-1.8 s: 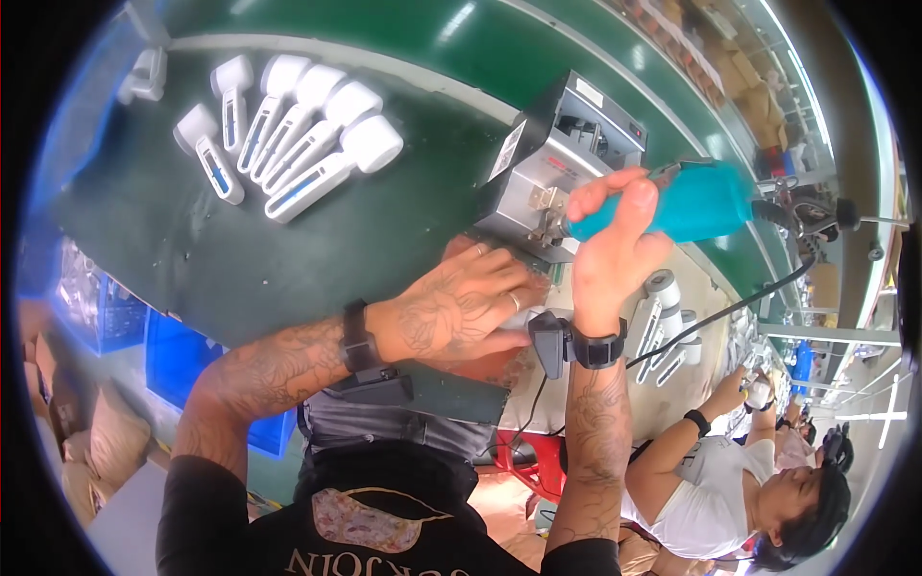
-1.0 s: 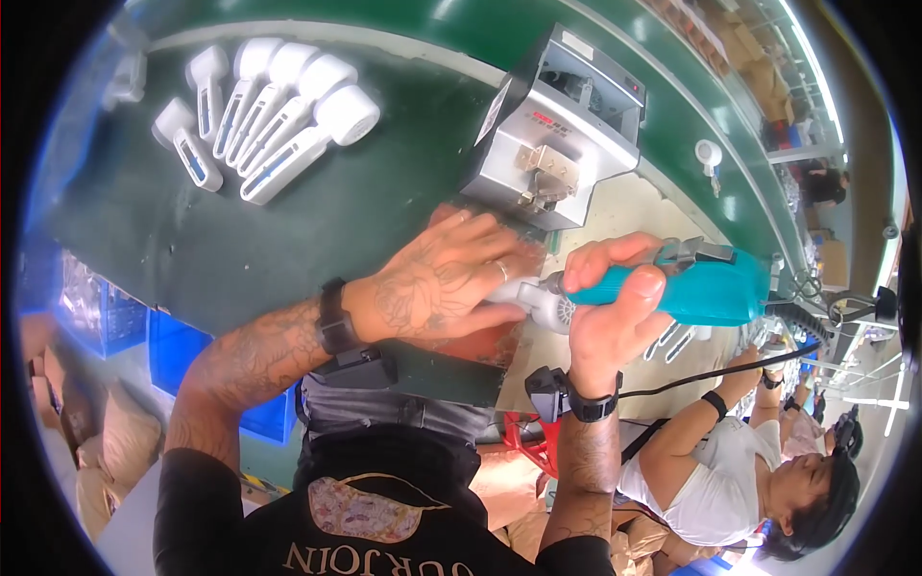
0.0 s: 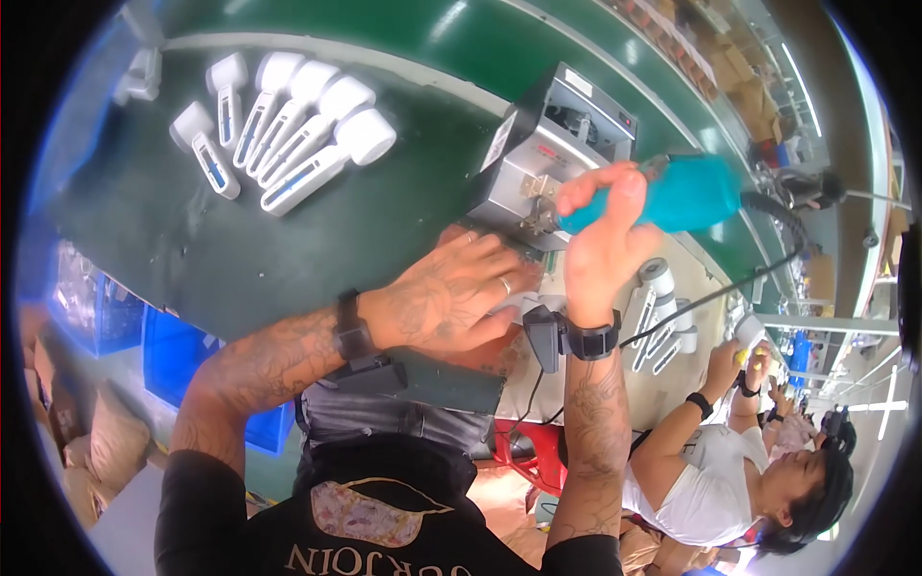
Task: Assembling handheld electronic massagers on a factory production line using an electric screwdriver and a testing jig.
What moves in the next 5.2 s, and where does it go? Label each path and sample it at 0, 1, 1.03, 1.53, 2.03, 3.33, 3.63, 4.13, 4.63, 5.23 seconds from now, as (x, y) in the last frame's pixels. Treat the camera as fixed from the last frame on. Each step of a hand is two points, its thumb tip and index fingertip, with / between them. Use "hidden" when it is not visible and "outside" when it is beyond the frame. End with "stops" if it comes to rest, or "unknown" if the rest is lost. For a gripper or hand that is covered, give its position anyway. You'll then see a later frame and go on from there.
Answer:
teal electric screwdriver: (666, 197) (657, 324) (661, 328) (651, 464) (631, 451) (691, 337) (673, 197) (687, 285) (658, 291) (687, 247)
white handheld massager: (519, 304) (535, 307) (540, 309) (442, 252) (362, 183) stops
white handheld massager: hidden hidden hidden (681, 318) (669, 305) (528, 314) (516, 302) (524, 305) stops
left hand: (503, 313)/(532, 284) (508, 310)/(536, 278) (511, 311)/(541, 279) (388, 283)/(400, 250) (645, 315)/(628, 289) (511, 319)/(512, 288) (507, 326)/(514, 286) stops
right hand: (631, 175)/(599, 169) (626, 320)/(596, 299) (627, 324)/(597, 302) (637, 484)/(608, 426) (609, 472)/(592, 413) (710, 341)/(656, 274) (649, 171)/(613, 161) (670, 269)/(626, 231) (634, 282)/(603, 261) (667, 216)/(625, 196)

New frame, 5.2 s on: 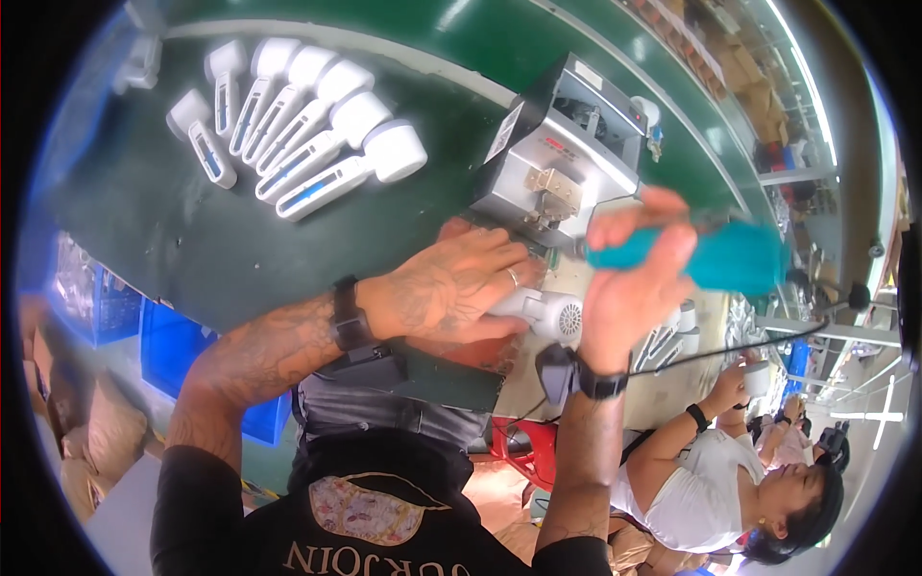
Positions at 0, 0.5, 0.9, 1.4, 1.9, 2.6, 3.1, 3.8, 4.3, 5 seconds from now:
teal electric screwdriver: (699, 253) (680, 239) (668, 348) (664, 339) (665, 455) (638, 442) (627, 450) (622, 379) (664, 380) (670, 356)
white handheld massager: (527, 307) (520, 305) (527, 303) (528, 305) (450, 271) (341, 145) (336, 160) stops
white handheld massager: hidden hidden hidden (603, 289) (603, 289) (603, 289) (597, 280) (537, 313) (527, 318) (527, 326)
white handheld massager: (324, 144) (324, 144) (324, 144) (324, 144) (324, 144) (255, 135) (270, 125) stops
left hand: (514, 323)/(523, 282) (505, 318)/(519, 282) (506, 309)/(520, 281) (503, 309)/(530, 282) (415, 300)/(429, 282) (381, 143)/(377, 91) (602, 329)/(606, 285) (521, 326)/(541, 298) (511, 335)/(525, 298) (510, 335)/(533, 304)
right hand: (681, 221)/(637, 197) (664, 217)/(622, 201) (661, 352)/(620, 290) (643, 337)/(611, 306) (685, 482)/(648, 424) (626, 464)/(599, 401) (608, 470)/(591, 407) (597, 385)/(576, 340) (666, 397)/(621, 327) (689, 380)/(633, 295)

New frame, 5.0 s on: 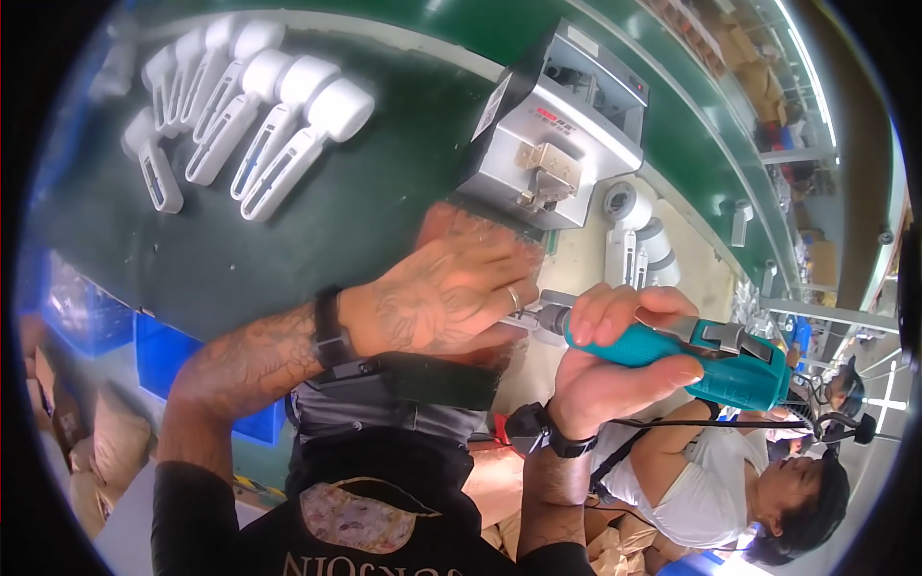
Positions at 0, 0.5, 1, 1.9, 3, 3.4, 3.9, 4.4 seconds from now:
teal electric screwdriver: (689, 357) (689, 356) (688, 355) (723, 314) (692, 282) (688, 290) (711, 218) (703, 248)
white handheld massager: (526, 318) (522, 319) (517, 323) (531, 305) (522, 293) (540, 305) (525, 294) (519, 292)
left hand: (507, 329)/(532, 294) (501, 330)/(513, 300) (507, 334)/(494, 308) (514, 316)/(527, 279) (512, 313)/(527, 266) (524, 321)/(534, 270) (512, 311)/(530, 260) (505, 307)/(523, 262)
right hand: (710, 386)/(646, 285) (702, 381)/(636, 277) (696, 383)/(635, 275) (743, 324)/(668, 217) (673, 282)/(628, 231) (669, 276)/(629, 267) (696, 185)/(646, 162) (685, 217)/(631, 194)

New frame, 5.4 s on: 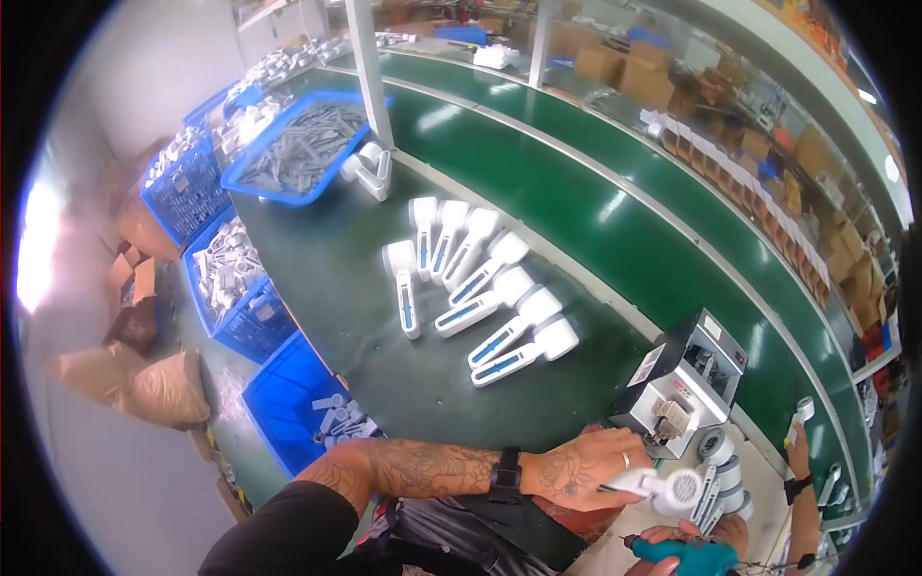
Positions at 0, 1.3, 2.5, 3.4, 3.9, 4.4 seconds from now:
teal electric screwdriver: (683, 554) (716, 466) stops
white handheld massager: (651, 487) (640, 379) (639, 408) stops
left hand: (626, 496)/(647, 467) (618, 399)/(628, 376) (627, 438)/(634, 398) (627, 433)/(626, 397) stops
right hand: (673, 558)/(683, 530) (660, 488)/(673, 476) (604, 516)/(633, 494) (604, 511)/(633, 489) (607, 508)/(630, 482) (604, 514)/(634, 493)

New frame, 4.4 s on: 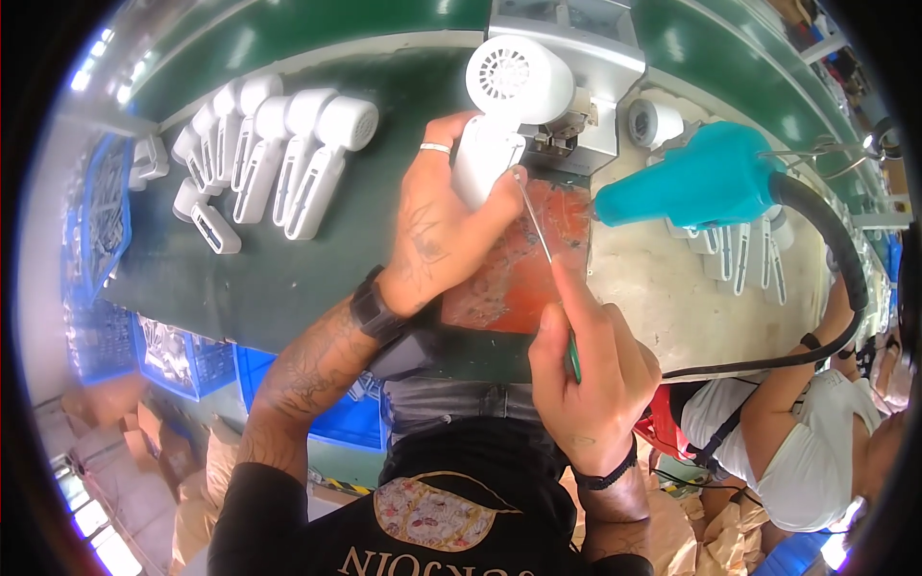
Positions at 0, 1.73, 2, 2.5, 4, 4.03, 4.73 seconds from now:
teal electric screwdriver: (691, 184) (785, 357) (768, 323) (728, 270) (729, 415) (728, 418) (709, 364)
white handheld massager: (500, 132) (586, 260) (591, 253) (580, 261) (353, 183) stops
white handheld massager: (655, 132) (655, 132) (655, 132) (655, 132) (669, 157) (666, 156) (583, 260)
green-handled manual screwdriver: (563, 305) (588, 297) stops
left hand: (509, 172)/(480, 125) (553, 266)/(592, 222) (562, 265)/(591, 229) (559, 271)/(586, 240) (681, 217)/(685, 170) (682, 212)/(684, 164) (551, 258)/(576, 218)
right hand: (553, 310)/(569, 259) (802, 383)/(756, 250) (786, 387)/(722, 205) (737, 263)/(659, 206) (692, 434)/(687, 331) (687, 440)/(684, 337) (666, 378)/(659, 287)

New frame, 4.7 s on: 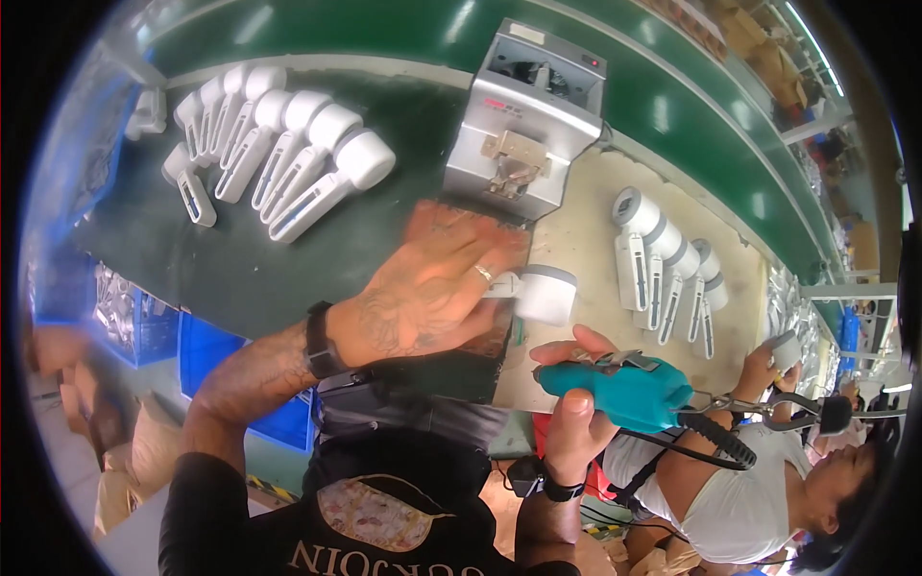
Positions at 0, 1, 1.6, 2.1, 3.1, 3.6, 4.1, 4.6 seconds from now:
teal electric screwdriver: (617, 390) (629, 111) (660, 223) (640, 238) (615, 124) (649, 280) (636, 289) (685, 441)
white handheld massager: (516, 291) (497, 277) (502, 278) (499, 283) (490, 277) (498, 276) (500, 276) (473, 344)
left hand: (489, 285)/(516, 254) (495, 302)/(512, 253) (496, 302)/(507, 252) (499, 306)/(502, 262) (492, 300)/(505, 250) (492, 288)/(510, 253) (492, 291)/(509, 250) (445, 343)/(458, 329)
right hand: (576, 397)/(582, 325) (587, 87)/(565, 95) (634, 210)/(590, 181) (592, 227)/(570, 215) (583, 100)/(553, 115) (628, 285)/(584, 231) (604, 289)/(575, 261) (712, 471)/(652, 385)

